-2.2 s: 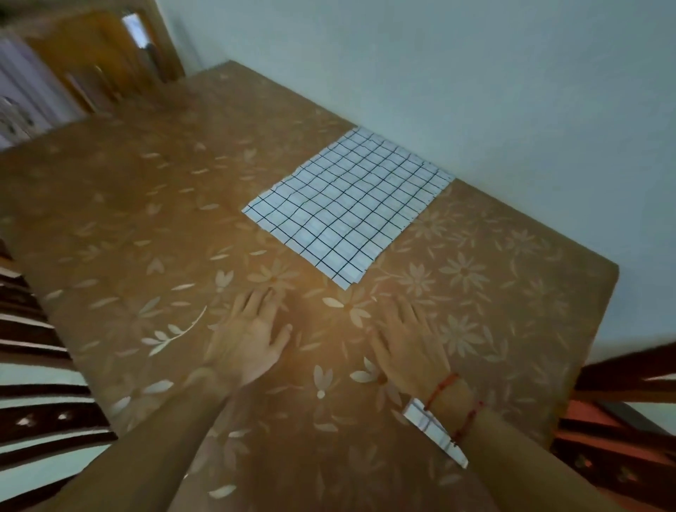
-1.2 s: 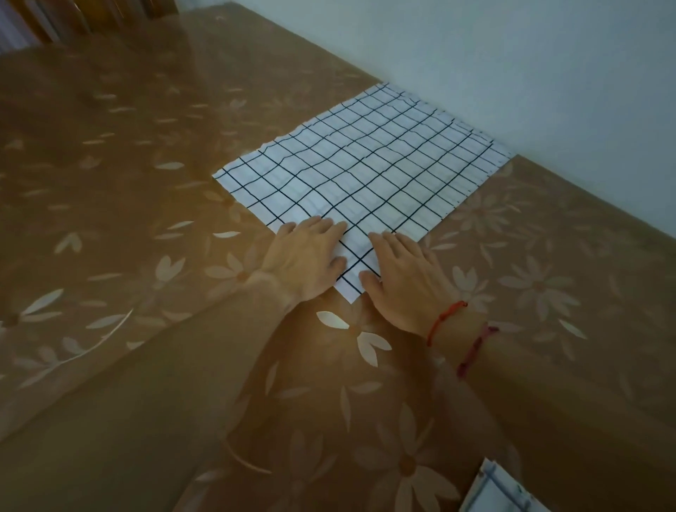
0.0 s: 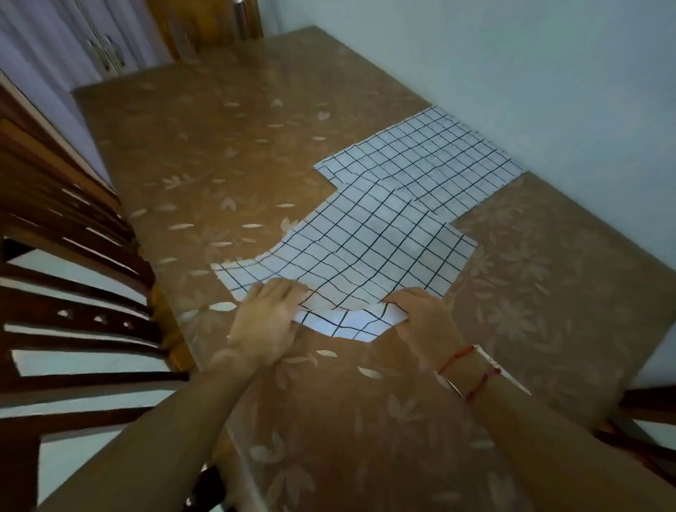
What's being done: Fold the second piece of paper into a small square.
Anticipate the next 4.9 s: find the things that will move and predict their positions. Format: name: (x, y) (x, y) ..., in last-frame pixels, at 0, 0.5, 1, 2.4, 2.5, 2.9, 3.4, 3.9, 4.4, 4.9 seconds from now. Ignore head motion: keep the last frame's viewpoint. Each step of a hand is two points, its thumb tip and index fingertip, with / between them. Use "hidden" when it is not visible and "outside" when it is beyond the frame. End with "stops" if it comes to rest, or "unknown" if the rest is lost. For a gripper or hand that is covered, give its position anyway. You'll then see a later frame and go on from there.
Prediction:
white grid-patterned sheet of paper: (354, 259) (316, 330) (297, 384) (308, 320) (308, 322) (304, 327) (297, 330) (302, 333) (305, 332) (307, 325)
left hand: (285, 328)/(299, 296) (250, 398)/(245, 400) (230, 426)/(231, 422) (308, 425)/(310, 395) (307, 422)/(309, 391) (283, 430)/(277, 384) (247, 420)/(238, 382) (247, 419)/(237, 378) (252, 400)/(250, 373) (303, 398)/(306, 375)
right hand: (399, 313)/(384, 302) (406, 371)/(408, 382) (431, 412)/(408, 402) (371, 337)/(374, 311) (343, 379)/(338, 348) (286, 421)/(293, 382) (253, 427)/(263, 382) (368, 428)/(388, 381) (378, 369)/(390, 354) (402, 308)/(408, 315)

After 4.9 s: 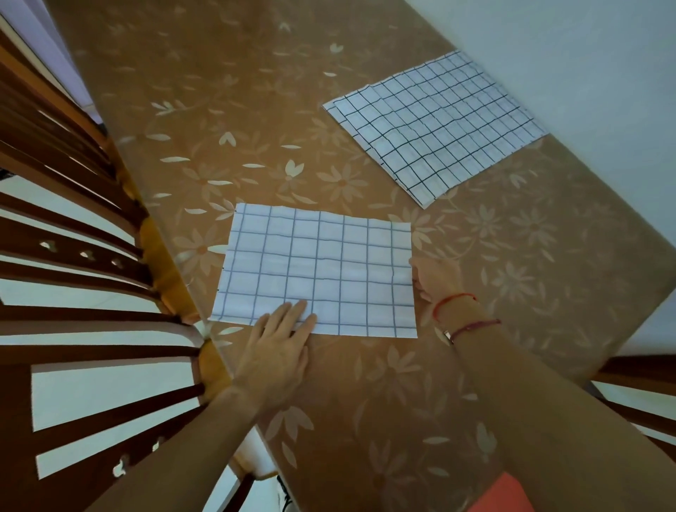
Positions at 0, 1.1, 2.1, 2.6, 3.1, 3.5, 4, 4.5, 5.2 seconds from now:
white grid-patterned sheet of paper: (317, 271) (358, 280) (341, 352) (348, 337) (341, 314) stops
left hand: (305, 344)/(308, 323) (339, 360)/(348, 308) (289, 440)/(298, 397) (291, 369)/(290, 349) (290, 352)/(273, 315) (311, 369)/(310, 346) (320, 400)/(316, 361) (283, 411)/(279, 371) (280, 410)/(276, 372)
right hand: (410, 264)/(417, 270) (407, 321)/(410, 322) (418, 412)/(422, 408) (409, 342)/(405, 325) (389, 296)/(393, 287) (387, 310)/(389, 291) (344, 398)/(344, 351) (310, 412)/(310, 363) (384, 402)/(401, 355)

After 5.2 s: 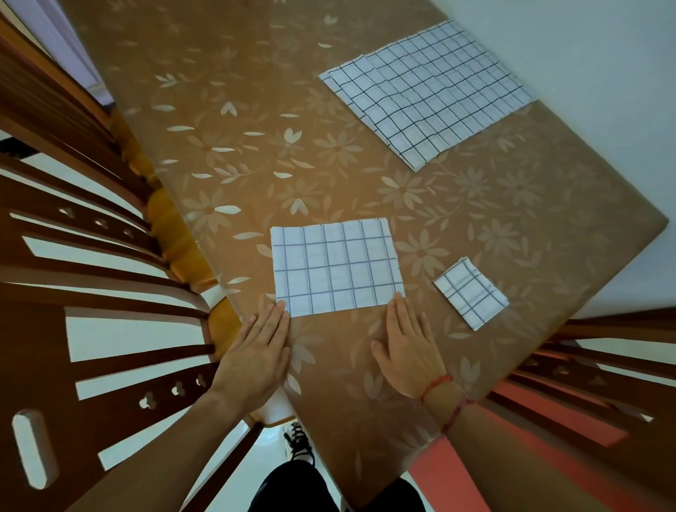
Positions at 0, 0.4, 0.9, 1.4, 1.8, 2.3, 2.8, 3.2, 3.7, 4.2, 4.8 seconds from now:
white grid-patterned sheet of paper: (336, 266) (334, 265) (338, 263) (351, 255) (360, 274) (357, 297) (347, 311) (346, 290) (343, 284) (341, 283) (348, 283)
left hand: (285, 344)/(281, 315) (286, 340)/(283, 314) (286, 339)/(283, 314) (300, 323)/(295, 287) (332, 328)/(330, 286) (315, 347)/(321, 305) (307, 372)/(309, 328) (302, 313)/(302, 308) (303, 303)/(292, 286) (302, 301)/(298, 264) (303, 296)/(299, 265)
right hand: (377, 336)/(393, 299) (377, 289)/(388, 268) (372, 238)/(383, 249) (389, 255)/(397, 267) (378, 310)/(379, 309) (398, 332)/(410, 308) (397, 344)/(390, 336) (385, 302)/(390, 301) (378, 281)/(382, 276) (366, 274)/(375, 249) (309, 295)/(312, 264)

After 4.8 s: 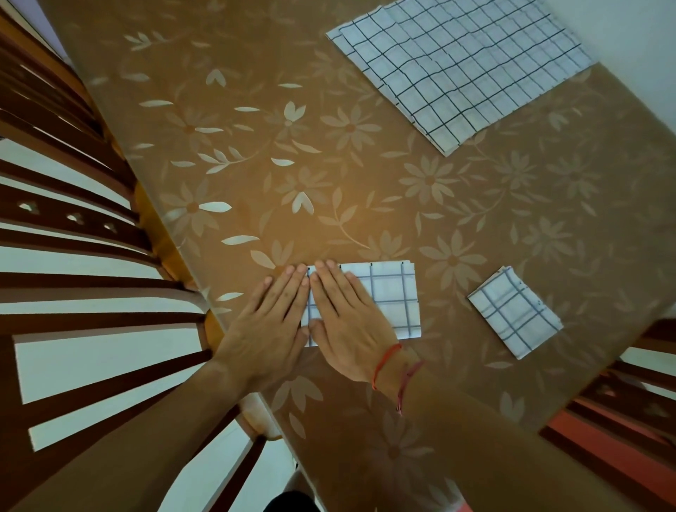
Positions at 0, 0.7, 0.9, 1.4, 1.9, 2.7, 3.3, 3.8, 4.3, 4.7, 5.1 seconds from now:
white grid-patterned sheet of paper: (362, 301) (354, 304) (360, 303) (359, 304) (378, 304) (377, 338) (372, 329) (371, 313) (371, 310) (373, 308) (357, 306)
left hand: (308, 319)/(302, 278) (309, 326)/(302, 279) (310, 327)/(301, 280) (309, 328)/(301, 278) (328, 329)/(330, 280) (342, 374)/(341, 353) (340, 359)/(341, 350) (337, 326)/(329, 296) (339, 321)/(329, 292) (339, 324)/(340, 292) (336, 318)/(337, 284)
right hand: (315, 316)/(319, 276) (381, 312)/(393, 266) (386, 294)/(381, 241) (386, 293)/(396, 288) (405, 292)/(420, 306) (403, 387)/(421, 352) (409, 363)/(407, 358) (401, 316)/(428, 335) (398, 307)/(411, 308) (399, 302)/(412, 291) (361, 311)/(362, 275)

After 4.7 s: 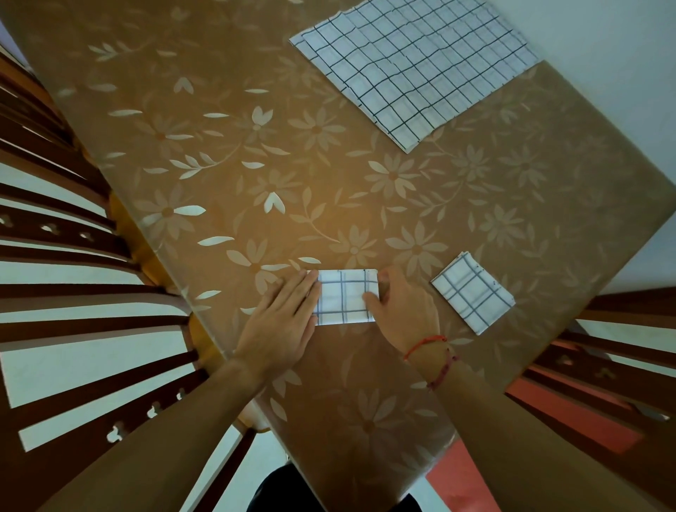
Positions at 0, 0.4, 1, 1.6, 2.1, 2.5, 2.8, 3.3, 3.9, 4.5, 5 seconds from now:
white grid-patterned sheet of paper: (344, 297) (329, 296) (330, 296) (337, 297) (338, 304) (337, 313) (325, 293) (284, 327) (278, 295) (264, 243) (265, 242)
left hand: (313, 313)/(314, 284) (311, 308)/(311, 277) (310, 307)/(311, 270) (313, 310)/(320, 273) (315, 297)/(323, 270) (318, 295)/(306, 273) (303, 323)/(297, 308) (249, 340)/(244, 333) (239, 313)/(233, 308) (227, 257)/(226, 253) (229, 254)/(228, 246)
right hand: (368, 290)/(380, 279) (332, 299)/(332, 267) (337, 303)/(345, 268) (355, 309)/(360, 269) (348, 292)/(347, 263) (353, 292)/(367, 305) (347, 309)/(354, 290) (326, 310)/(325, 313) (312, 280)/(309, 276) (289, 230)/(287, 222) (295, 216)/(297, 219)

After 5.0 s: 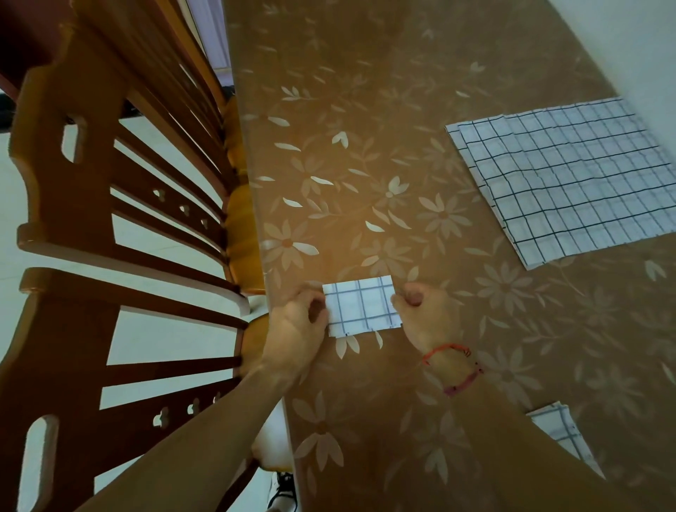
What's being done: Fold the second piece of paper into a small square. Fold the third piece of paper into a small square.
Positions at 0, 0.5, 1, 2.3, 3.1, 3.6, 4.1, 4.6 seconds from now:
left hand: (327, 306)/(328, 298) (345, 324)/(347, 290) (335, 324)/(336, 290) (311, 308)/(324, 298) (322, 312)/(305, 275) (285, 369)/(248, 274) (83, 449)/(58, 301) outside
right hand: (398, 294)/(398, 296) (357, 315)/(351, 281) (370, 316)/(380, 279) (403, 289)/(387, 300) (411, 305)/(409, 299) (401, 351)/(426, 265) (254, 423)/(281, 292) outside

